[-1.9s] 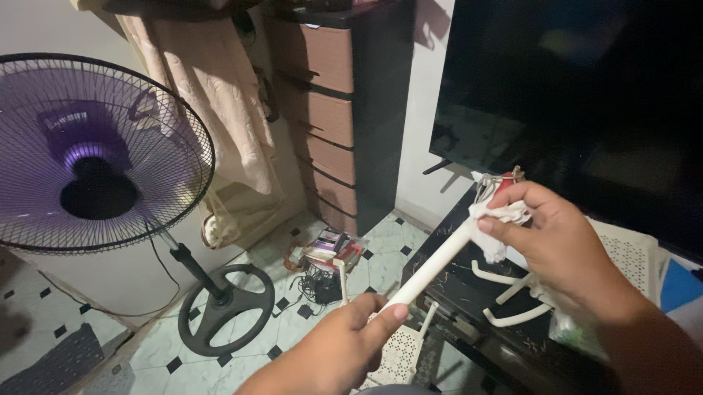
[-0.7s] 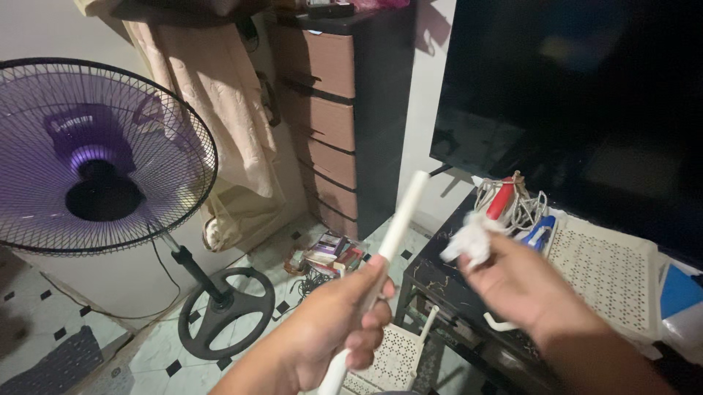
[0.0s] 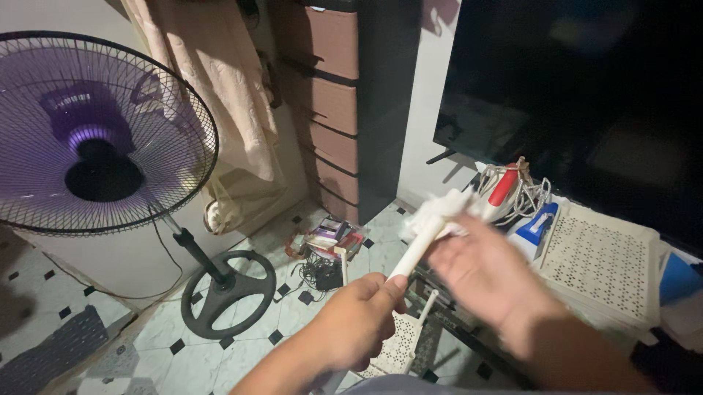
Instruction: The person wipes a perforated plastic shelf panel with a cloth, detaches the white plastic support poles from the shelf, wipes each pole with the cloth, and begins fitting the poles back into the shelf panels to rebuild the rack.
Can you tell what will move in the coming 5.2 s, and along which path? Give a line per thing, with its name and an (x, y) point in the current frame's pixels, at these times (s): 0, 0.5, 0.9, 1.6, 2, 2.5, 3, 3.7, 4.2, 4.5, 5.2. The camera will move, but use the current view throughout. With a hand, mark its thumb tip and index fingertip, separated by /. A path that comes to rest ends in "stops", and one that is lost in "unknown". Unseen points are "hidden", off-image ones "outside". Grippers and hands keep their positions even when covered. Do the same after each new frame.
white cloth: (442, 212) (482, 203) (466, 232) (423, 301) (527, 309) (465, 342) (411, 371) (417, 394) (383, 346) (410, 291) (462, 114)
white plastic shelf rack: (393, 342) (393, 342) (393, 342) (393, 342) (393, 342) (393, 342) (393, 342) (367, 317) (335, 292) (362, 245) (387, 251)
white plastic pole: (395, 280) (407, 279) (389, 274) (430, 282) hidden hidden hidden hidden hidden hidden hidden
white plastic pole: hidden hidden hidden hidden (388, 360) (388, 360) (388, 360) (384, 355) (381, 352) (394, 289) (405, 198)
white plastic pole: (427, 306) (427, 306) (427, 306) (427, 306) (427, 306) (427, 306) (427, 306) (428, 308) (406, 280) (450, 228) (581, 207)
left hand: (399, 280)/(398, 311) (403, 287)/(398, 320) (388, 275)/(390, 306) (403, 336)/(407, 294) (378, 372)/(374, 350) outside/(338, 389) outside outside outside (333, 332)/(343, 365) (379, 259)/(387, 273)
right hand: (459, 212)/(438, 215) (462, 212)/(444, 215) (457, 239)/(439, 244) (423, 289)/(408, 296) (538, 322)/(538, 299) (514, 310)/(513, 289) (415, 382)/(411, 368) outside/(421, 391) (392, 346)/(389, 339) (417, 297)/(414, 287) (450, 120)/(456, 104)

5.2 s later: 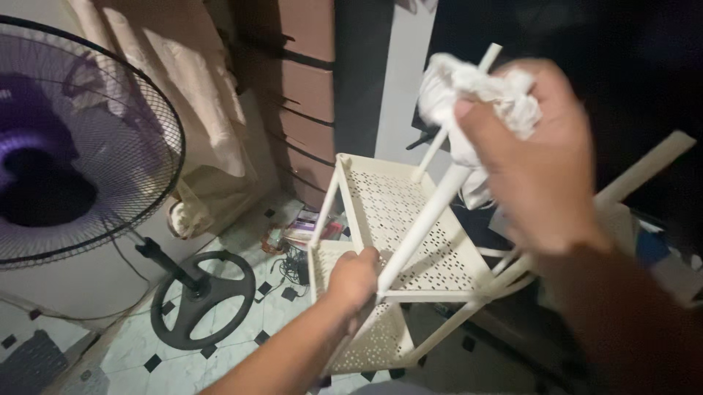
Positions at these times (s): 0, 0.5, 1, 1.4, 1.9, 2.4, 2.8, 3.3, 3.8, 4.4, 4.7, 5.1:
white cloth: (475, 104) (525, 22) (548, 153) (500, 138) (520, 150) (550, 91) (572, 102) outside (627, 72) outside outside (687, 17)
white plastic shelf rack: (401, 252) (390, 295) (344, 259) (361, 259) (397, 278) (350, 239) (384, 243) (345, 182) (428, 230) (453, 158) (478, 140) (528, 117)
white plastic pole: (437, 203) (485, 158) (565, 174) (516, 171) (535, 150) (562, 115) (602, 90) (600, 83) (599, 80) (662, 84) (685, 51) (677, 45)
white plastic pole: (604, 200) (551, 313) (504, 147) (523, 112) (548, 118) (569, 108) (591, 111) (558, 91) (606, 76) (660, 84) (681, 55) (678, 47)
left hand: (373, 252)/(380, 264) (352, 287)/(352, 292) (313, 270)/(316, 273) (319, 281)/(331, 277) (313, 301)/(339, 291) (314, 288)/(320, 276) (302, 292)/(329, 278) (324, 244)/(331, 224) (354, 258)/(366, 251) (394, 203)/(393, 199) (412, 202)/(408, 200) (445, 220)/(432, 218)
right hand: (464, 111)/(465, 93) outside/(530, 63) (512, 160)/(518, 163) (464, 143)/(474, 130) (473, 191)/(466, 172) (501, 101)/(521, 89) (506, 127)/(508, 143) (551, 8)/(566, 3) outside/(666, 35) outside/(666, 41) outside/(661, 28) (636, 15)/(638, 42)

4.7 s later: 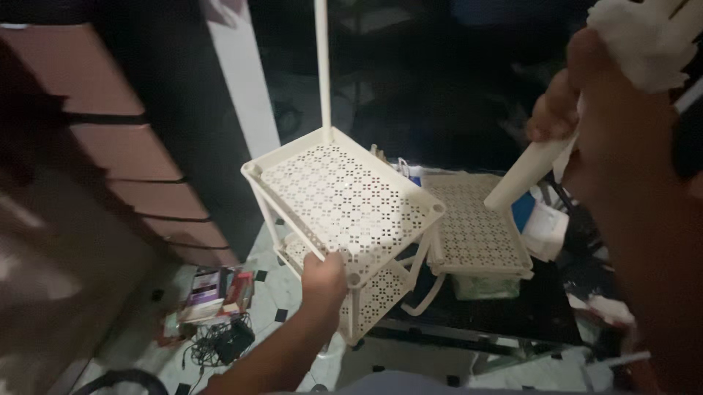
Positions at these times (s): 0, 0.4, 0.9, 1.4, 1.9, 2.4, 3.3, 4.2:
white cloth: (640, 44) (607, 66) (564, 94) (507, 108) (536, 142) (508, 165) (398, 202) (514, 366)
white plastic shelf rack: (343, 219) (359, 224) (410, 235) (403, 241) (407, 227) (403, 239) (393, 248) (400, 233)
white plastic pole: (571, 126) (566, 118) (550, 109) (509, 135) (542, 160) (514, 176) (410, 239) (390, 227)
white plastic pole: (588, 121) (585, 108) (573, 104) (525, 118) (557, 146) (528, 169) (429, 233) (409, 224)
left hand: (338, 255)/(342, 249) (382, 273)/(373, 267) (420, 278)/(414, 282) (389, 268)/(393, 270) (403, 247)/(401, 252) (403, 260)/(403, 263) (406, 272)/(402, 294) (397, 253)/(402, 271)
right hand: (570, 45)/(574, 81) (548, 62)/(554, 93) (521, 92)/(521, 109) (478, 109)/(481, 114) (505, 143)/(507, 147) (478, 167)/(481, 176) (395, 209)/(395, 204) (522, 385)/(515, 377)

